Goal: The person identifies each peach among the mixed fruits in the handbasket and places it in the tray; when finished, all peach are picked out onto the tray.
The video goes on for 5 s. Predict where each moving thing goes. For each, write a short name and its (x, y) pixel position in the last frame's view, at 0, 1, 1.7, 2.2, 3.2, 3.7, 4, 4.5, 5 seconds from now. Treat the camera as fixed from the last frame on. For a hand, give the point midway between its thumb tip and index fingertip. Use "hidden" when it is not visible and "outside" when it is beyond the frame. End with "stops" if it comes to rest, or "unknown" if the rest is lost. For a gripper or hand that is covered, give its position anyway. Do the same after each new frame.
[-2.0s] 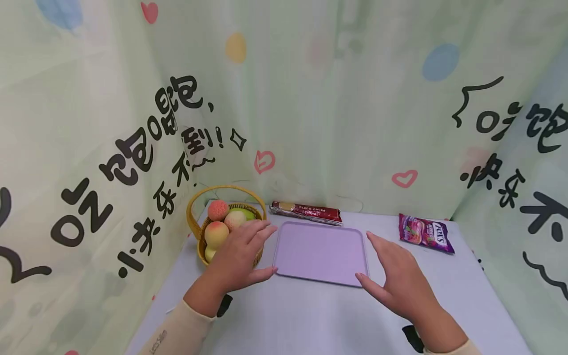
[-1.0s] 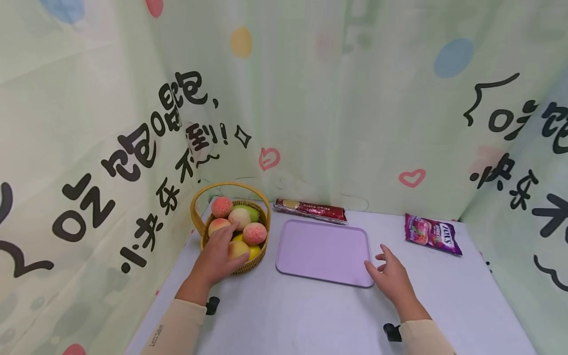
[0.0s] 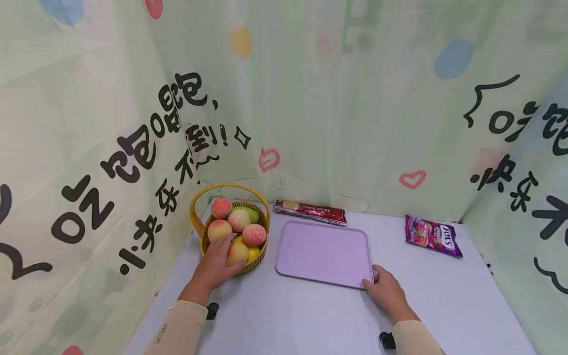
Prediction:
yellow peach with red blush: (237, 253) (239, 254) (237, 252) (235, 250) (247, 238) (262, 239) (271, 240) (289, 239) (294, 241)
left hand: (250, 246) (255, 250) (253, 248) (249, 245) (262, 235) (277, 237) (286, 238) (305, 238) (310, 239)

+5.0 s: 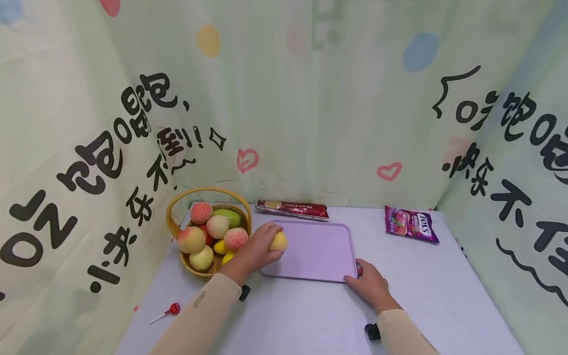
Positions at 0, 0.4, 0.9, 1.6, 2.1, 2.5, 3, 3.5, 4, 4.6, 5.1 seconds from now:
yellow peach with red blush: (276, 241) (281, 241) (283, 238) (285, 236) (287, 238) (292, 240) stops
left hand: (292, 238) (296, 238) (298, 234) (299, 234) (300, 235) (302, 236) (300, 236) (304, 242) (311, 246) (305, 243) (295, 233)

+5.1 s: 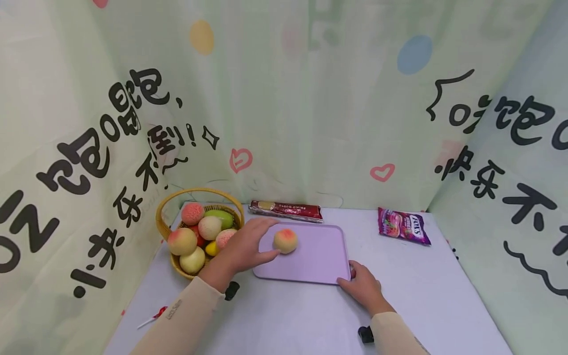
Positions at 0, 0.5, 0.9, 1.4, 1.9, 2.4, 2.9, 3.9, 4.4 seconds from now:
left hand: (288, 235) (276, 229) (266, 224) (254, 220) (249, 223) (245, 226) (244, 229) (246, 237) (247, 241)

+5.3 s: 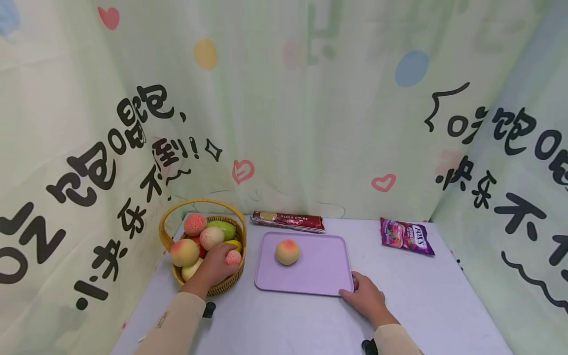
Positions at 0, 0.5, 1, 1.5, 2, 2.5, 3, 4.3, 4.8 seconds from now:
pink speckled peach: (231, 257) (229, 258) (227, 256) (228, 252) (235, 247) (251, 247) (270, 250) (304, 253) (308, 251)
left hand: (246, 254) (243, 254) (242, 250) (243, 245) (252, 242) (267, 243) (286, 245) (318, 250) (323, 249)

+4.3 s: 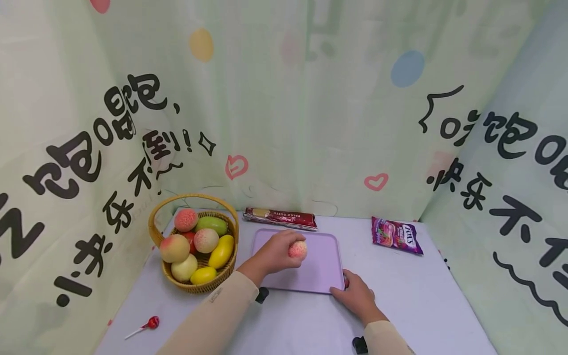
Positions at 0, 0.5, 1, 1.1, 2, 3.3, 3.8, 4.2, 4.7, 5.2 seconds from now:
pink speckled peach: (296, 250) (300, 249) (304, 250) (305, 251) (309, 254) (310, 257) (307, 261) stops
left hand: (311, 248) (315, 247) (319, 248) (319, 248) (323, 252) (324, 253) (320, 254) (318, 256) (317, 260) (310, 263)

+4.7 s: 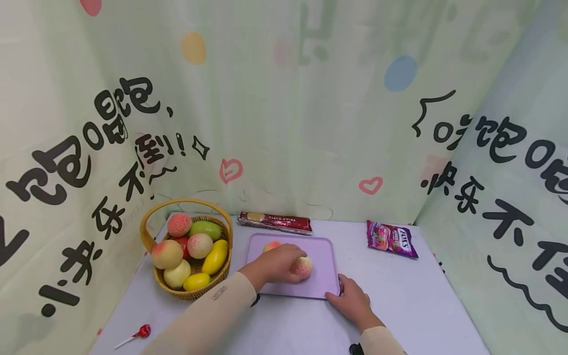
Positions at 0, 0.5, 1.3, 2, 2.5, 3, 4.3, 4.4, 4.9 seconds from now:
left hand: (312, 265) (305, 268) (290, 259) (273, 248) (255, 238) (239, 233) (219, 228) stops

